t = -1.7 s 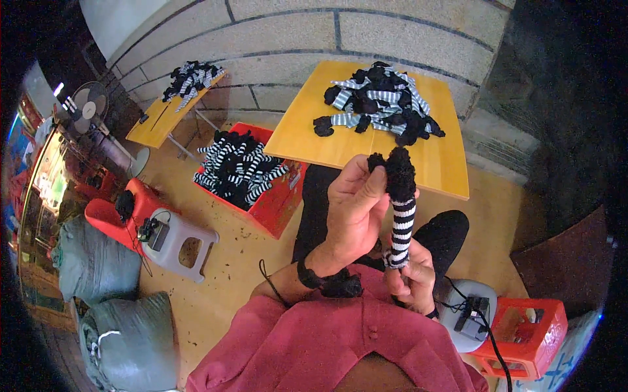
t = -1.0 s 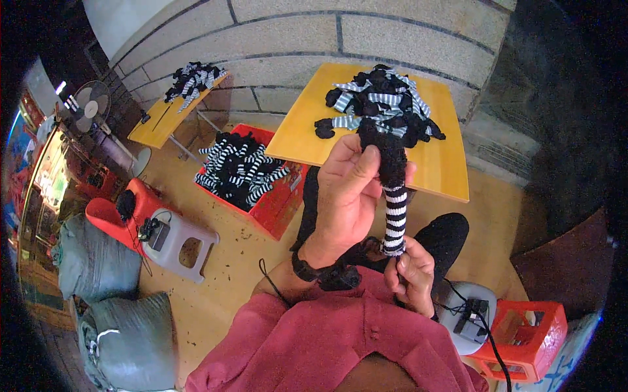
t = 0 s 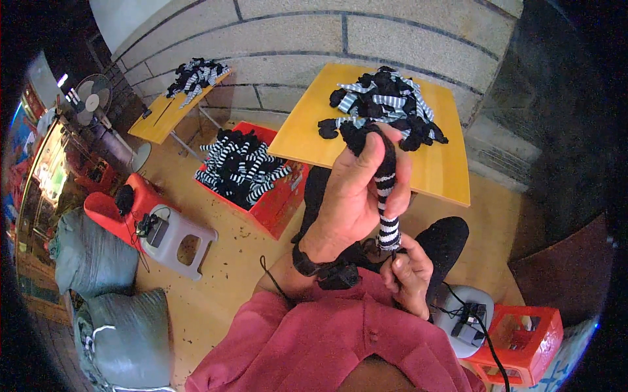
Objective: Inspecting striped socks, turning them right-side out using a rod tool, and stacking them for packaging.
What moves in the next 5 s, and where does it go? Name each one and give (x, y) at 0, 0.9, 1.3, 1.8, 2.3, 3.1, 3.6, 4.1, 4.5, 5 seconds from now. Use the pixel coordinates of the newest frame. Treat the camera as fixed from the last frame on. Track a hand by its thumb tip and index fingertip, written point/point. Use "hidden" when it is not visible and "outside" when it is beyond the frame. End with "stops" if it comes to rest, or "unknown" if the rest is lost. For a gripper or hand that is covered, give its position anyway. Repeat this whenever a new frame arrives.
black-and-white striped sock with fuzzy black end: (385, 184) (379, 169) (387, 175) (395, 182) (407, 199) (393, 199) (390, 192) (383, 192) (389, 204) (394, 200)
left hand: (368, 141)/(398, 140) (362, 154)/(393, 144) (378, 163)/(393, 152) (359, 135)/(377, 133) (390, 190)/(393, 177) (377, 169)/(381, 164) (385, 158)/(377, 142) (360, 152)/(392, 149) (363, 161)/(397, 176) (392, 190)/(397, 174)
right hand: (397, 261)/(392, 235) (396, 255)/(400, 230) (397, 254)/(403, 230) (399, 253)/(403, 230) (403, 260)/(395, 229) (395, 253)/(398, 226) (395, 253)/(393, 229) (398, 250)/(406, 230) (397, 254)/(404, 229) (394, 260)/(387, 233)

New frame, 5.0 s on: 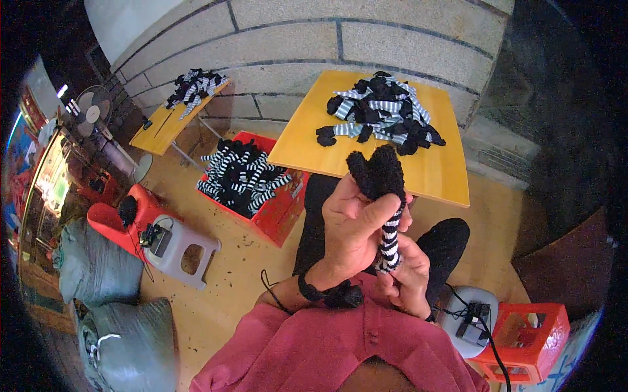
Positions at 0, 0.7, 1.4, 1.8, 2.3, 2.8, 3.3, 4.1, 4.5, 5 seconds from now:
black-and-white striped sock with fuzzy black end: (391, 204) (392, 205) (376, 203) (392, 201) (389, 205) (404, 210) (399, 205) (395, 205) (390, 211) (387, 217)
left hand: (386, 194)/(391, 178) (395, 195)/(410, 190) (346, 155)/(370, 154) (355, 160)/(369, 156) (360, 168)/(360, 160) (370, 183)/(374, 177) (390, 184)/(388, 175) (381, 191)/(376, 174) (372, 186)/(357, 156) (373, 200)/(377, 164)
right hand: (393, 263)/(386, 237) (399, 255)/(404, 233) (395, 260)/(395, 241) (402, 260)/(402, 240) (405, 257)/(404, 244) (411, 261)/(406, 251) (403, 256)/(398, 238) (407, 261)/(410, 242) stops

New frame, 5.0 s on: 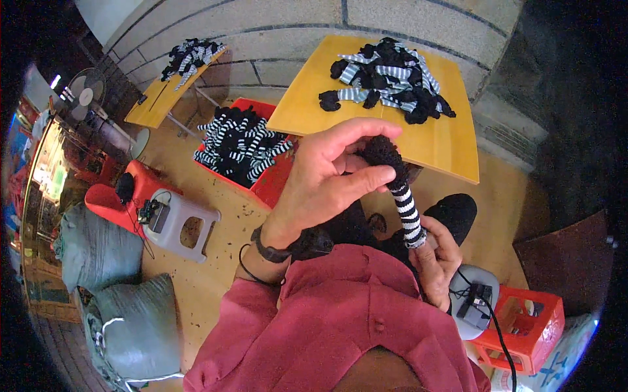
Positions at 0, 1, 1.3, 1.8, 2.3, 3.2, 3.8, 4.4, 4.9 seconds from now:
black-and-white striped sock with fuzzy black end: (400, 191) (413, 205) (418, 206) (399, 189) (386, 182) (391, 186) (406, 196) (377, 180) (403, 197)
left hand: (388, 172)/(393, 130) (400, 202)/(414, 163) (406, 188)/(414, 167) (378, 162)/(381, 146) (378, 159)/(361, 144) (372, 162)/(371, 149) (394, 181)/(388, 164) (351, 141)/(354, 142) (374, 163)/(378, 163)
right hand: (419, 241)/(422, 220) (432, 243)/(427, 235) (432, 245)/(422, 246) (417, 242)/(409, 241) (411, 247)/(411, 239) (414, 250)/(411, 241) (418, 254)/(402, 256) (412, 245)/(412, 236) (415, 249)/(405, 245)

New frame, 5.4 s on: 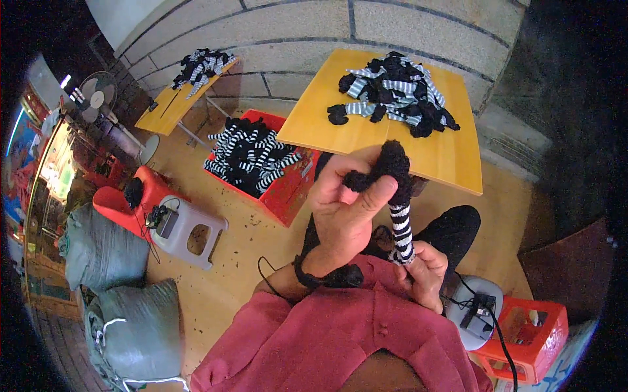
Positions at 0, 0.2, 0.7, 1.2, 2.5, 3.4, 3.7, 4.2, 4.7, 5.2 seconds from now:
black-and-white striped sock with fuzzy black end: (398, 202) (397, 200) (413, 201) (402, 193) (396, 193) (376, 187) (392, 195) (396, 186) (386, 183) (401, 175)
left hand: (385, 181)/(373, 169) (380, 175)/(374, 167) (390, 190)/(392, 178) (390, 168)/(379, 145) (383, 160)/(381, 158) (354, 133)/(360, 132) (375, 163)/(381, 157) (392, 156)/(391, 148) (365, 134)/(369, 122) (393, 136)/(396, 131)
right hand: (409, 256)/(398, 254) (411, 254)/(405, 250) (417, 254)/(408, 262) (412, 249)/(400, 253) (405, 248)/(395, 252) (398, 248)/(390, 246) (403, 245)/(396, 246) (405, 242)/(398, 242) (403, 242)/(398, 243) (413, 230)/(406, 232)

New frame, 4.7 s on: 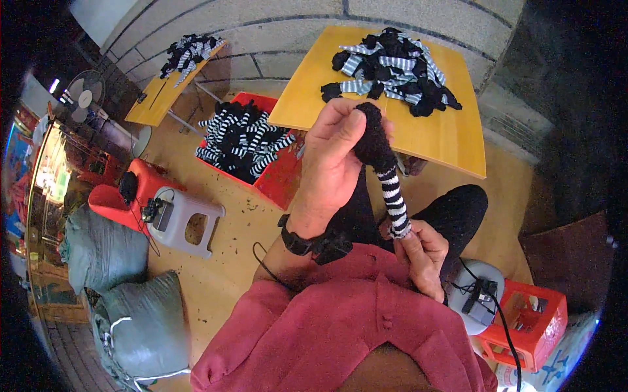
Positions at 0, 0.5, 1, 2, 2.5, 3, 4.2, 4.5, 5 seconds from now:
black-and-white striped sock with fuzzy black end: (386, 171) (402, 160) (415, 137) (427, 164) (423, 168) (423, 150) (448, 148) (444, 150) (434, 154)
left hand: (361, 117)/(365, 103) (393, 118)/(395, 112) (420, 119)/(423, 116) (430, 107)/(441, 118) (420, 122)/(436, 132) (422, 95)/(436, 103) (449, 138)/(453, 134) (429, 131)/(427, 120) (435, 136)/(422, 128)
right hand: (404, 232)/(399, 233) (415, 219)/(408, 220) (418, 189)/(410, 190) (426, 219)/(421, 218) (423, 223)/(416, 224) (429, 218)/(424, 216) (438, 219)/(431, 215) (434, 217)/(440, 199) (423, 219)/(430, 200)

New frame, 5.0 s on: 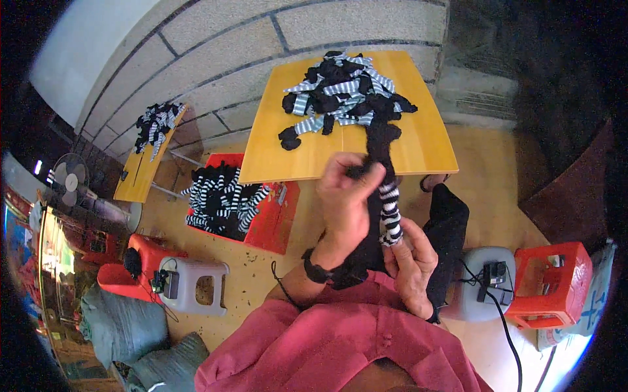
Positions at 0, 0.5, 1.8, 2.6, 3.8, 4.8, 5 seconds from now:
black-and-white striped sock with fuzzy black end: (386, 179) (384, 179) (377, 179) (376, 188) (377, 186) (321, 164) (343, 172)
thin dark metal rod tool: hidden hidden hidden hidden hidden (395, 158) (378, 141)
left hand: (378, 166)/(363, 161) (348, 183)/(329, 169) (363, 145)/(361, 131) (361, 161)/(360, 157) (369, 160)/(378, 164) (302, 148)/(297, 143) (326, 155)/(319, 149)
right hand: (396, 241)/(398, 221) (405, 239)/(405, 220) (405, 233)/(409, 209) (392, 240)/(395, 216) (396, 236)/(390, 214) (422, 180)/(423, 175) (397, 152)/(398, 143)

